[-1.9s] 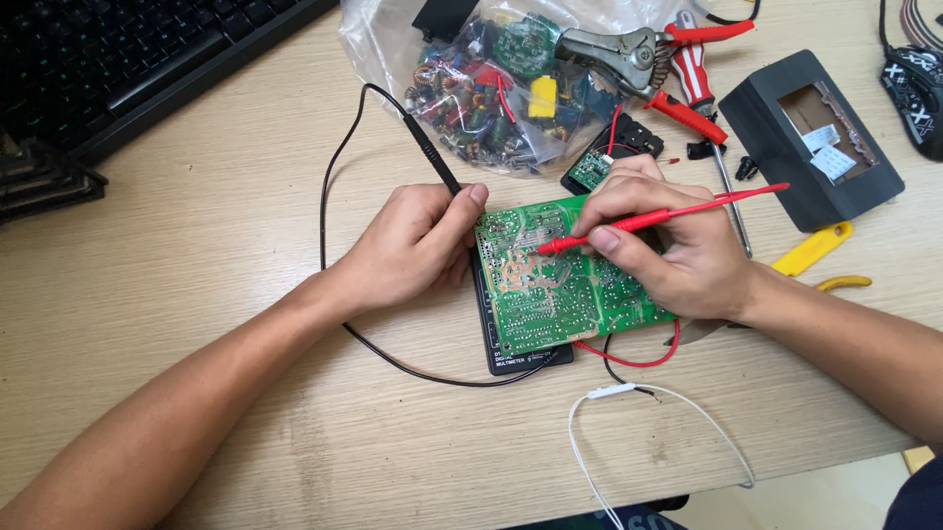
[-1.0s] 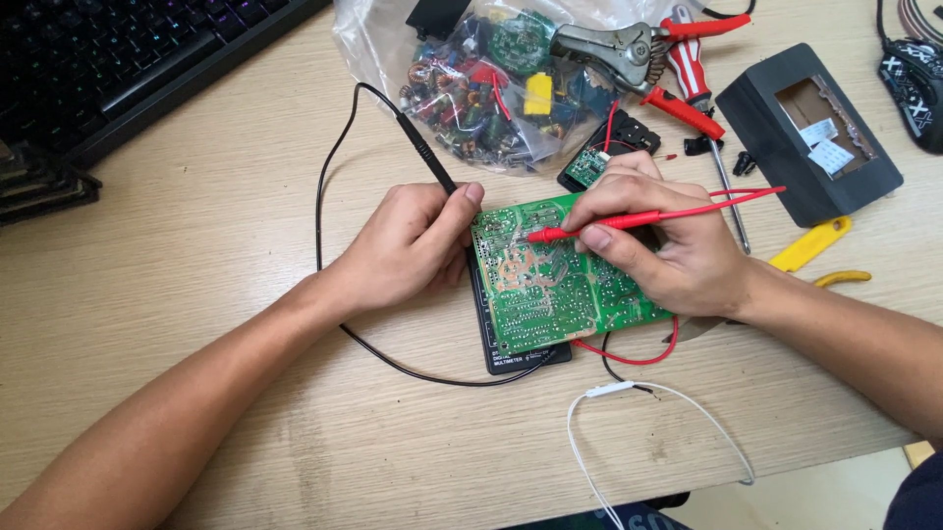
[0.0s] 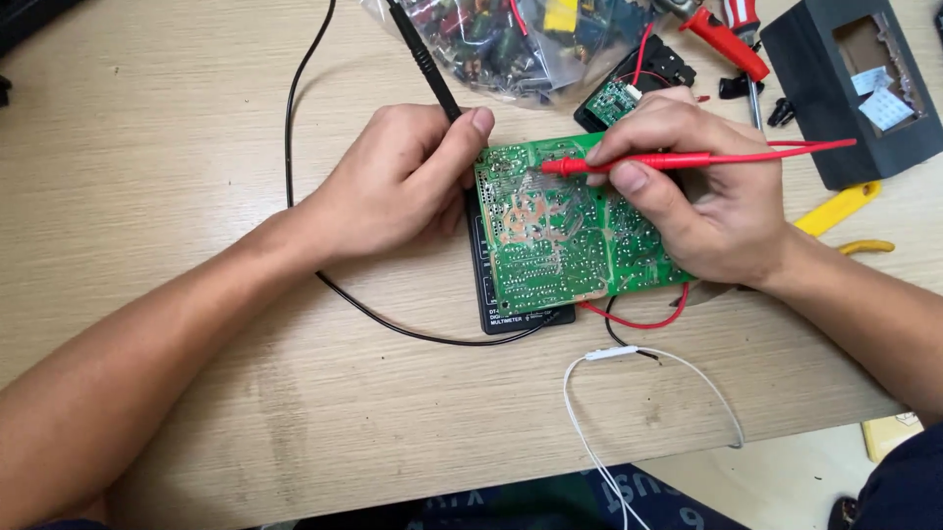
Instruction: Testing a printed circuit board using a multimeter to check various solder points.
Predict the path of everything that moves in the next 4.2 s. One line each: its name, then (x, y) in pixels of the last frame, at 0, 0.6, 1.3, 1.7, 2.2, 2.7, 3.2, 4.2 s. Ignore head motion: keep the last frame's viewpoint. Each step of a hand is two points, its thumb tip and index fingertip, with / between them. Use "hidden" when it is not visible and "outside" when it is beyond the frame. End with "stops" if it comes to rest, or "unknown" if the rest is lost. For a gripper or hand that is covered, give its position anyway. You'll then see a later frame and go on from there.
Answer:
red multimeter probe: (625, 163) (646, 165) (638, 156) (641, 163) (644, 167) (642, 168) (652, 175) (647, 174)
right hand: (617, 169)/(599, 156) (634, 157)/(617, 159) (628, 154)/(612, 157) (629, 158)/(610, 159) (634, 165)/(610, 164) (627, 160)/(617, 165) (632, 164)/(623, 171) (624, 165)/(613, 172)

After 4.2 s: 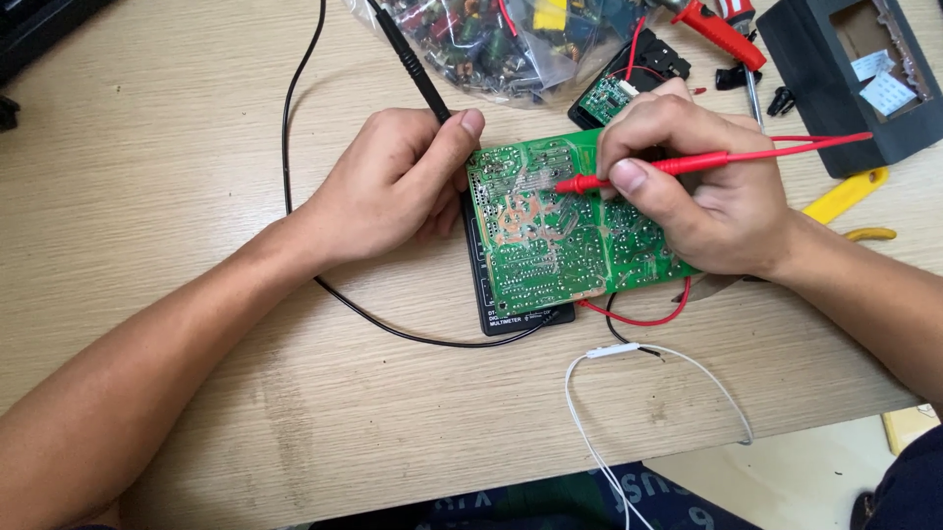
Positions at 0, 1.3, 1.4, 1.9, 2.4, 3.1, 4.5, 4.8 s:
red multimeter probe: (641, 172) (615, 176) (611, 183) (609, 185) (617, 176) (643, 173) (630, 170) (629, 169)
right hand: (617, 164)/(607, 171) (597, 180)/(584, 169) (597, 185)/(582, 176) (593, 191)/(580, 181) (599, 175)/(586, 168) (623, 162)/(610, 168) (608, 164)/(593, 169) (608, 165)/(594, 169)

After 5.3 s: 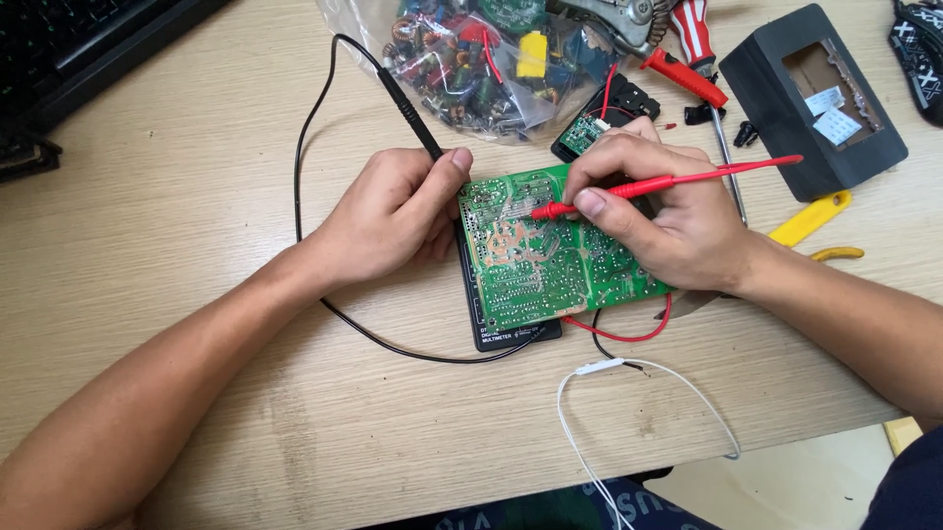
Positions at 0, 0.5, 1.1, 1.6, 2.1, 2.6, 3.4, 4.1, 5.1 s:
right hand: (584, 193)/(572, 198) (583, 192)/(570, 195) (582, 193)/(569, 194) (582, 188)/(573, 184) (581, 193)/(566, 192) (579, 193)/(569, 192) (568, 208)/(556, 203) (582, 193)/(571, 198) (585, 197)/(571, 201)

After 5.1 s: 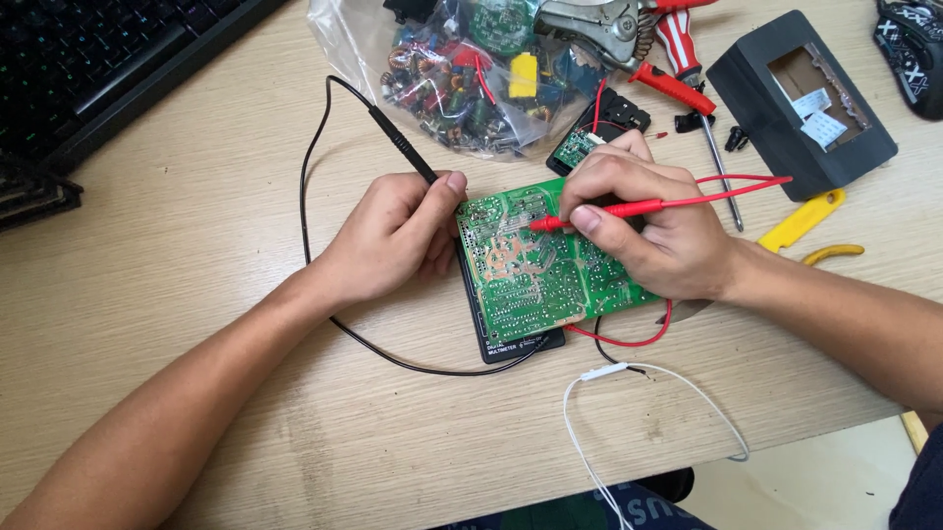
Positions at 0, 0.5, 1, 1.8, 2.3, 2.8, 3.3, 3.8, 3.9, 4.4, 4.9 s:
left hand: (463, 175)/(439, 260) (465, 174)/(437, 262) (466, 173)/(437, 257) (466, 172)/(438, 259) (466, 173)/(436, 259) (466, 171)/(436, 259) (467, 172)/(437, 257) (462, 175)/(455, 243) stops

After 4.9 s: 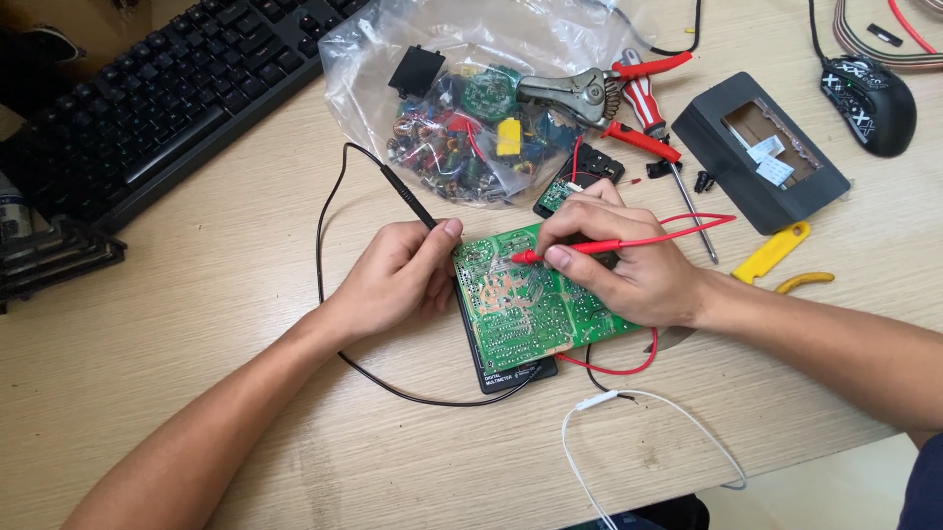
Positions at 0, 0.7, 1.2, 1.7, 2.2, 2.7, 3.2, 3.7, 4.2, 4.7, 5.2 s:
red multimeter probe: (566, 250) (570, 251) (572, 252) (573, 253) (578, 256) (582, 258) (566, 254) (568, 261) (579, 250) (571, 290) (559, 283)
left hand: (455, 225)/(454, 283) (453, 224)/(454, 284) (453, 226)/(454, 283) (452, 225)/(455, 282) (453, 226)/(455, 282) (453, 227)/(456, 282) (454, 227)/(456, 282) (452, 226)/(455, 281) (456, 225)/(445, 291) (529, 322)/(492, 304) (511, 300)/(512, 273)
right hand: (549, 247)/(537, 251) (551, 246)/(541, 253) (554, 248)/(544, 255) (554, 249)/(546, 257) (559, 250)/(552, 258) (564, 249)/(553, 261) (548, 251)/(535, 254) (550, 256)/(540, 263) (560, 245)/(550, 252) (538, 331)/(532, 300) (581, 344)/(516, 270)

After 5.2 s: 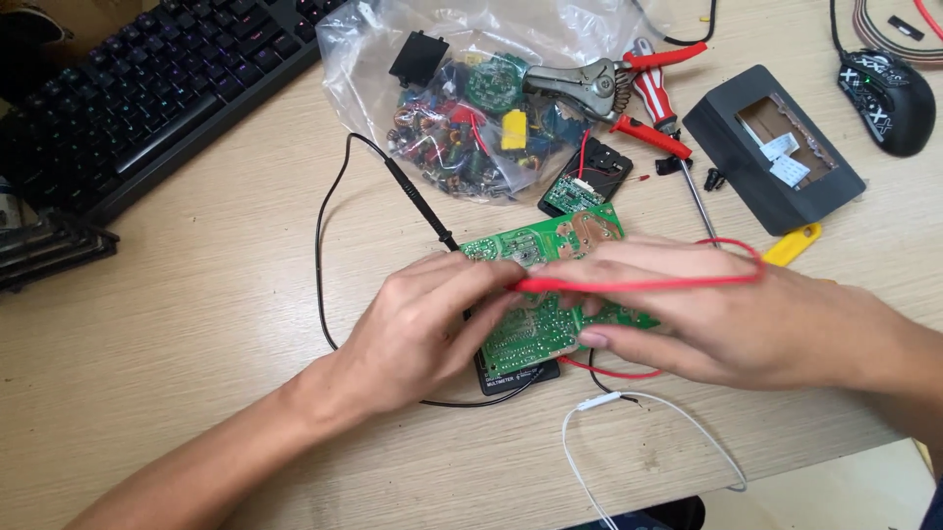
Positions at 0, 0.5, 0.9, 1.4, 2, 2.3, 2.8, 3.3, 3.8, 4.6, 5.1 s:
red multimeter probe: (567, 286) (513, 259) (562, 275) (573, 227) (573, 234) (569, 237) (562, 244) (563, 254) (578, 243) (572, 255) (571, 254)
left hand: (517, 302)/(519, 274) (512, 294)/(512, 271) (514, 292)/(506, 270) (456, 217)/(456, 259) (460, 219)/(440, 285) stops
right hand: (590, 350)/(523, 272) (600, 333)/(559, 262) (557, 295)/(535, 277) (576, 231)/(559, 223) (575, 242)/(560, 228) (570, 247)/(554, 233) (568, 252)/(549, 237) (567, 261)/(550, 248) (578, 246)/(563, 240) (560, 265)/(555, 252) (560, 263)/(542, 252)

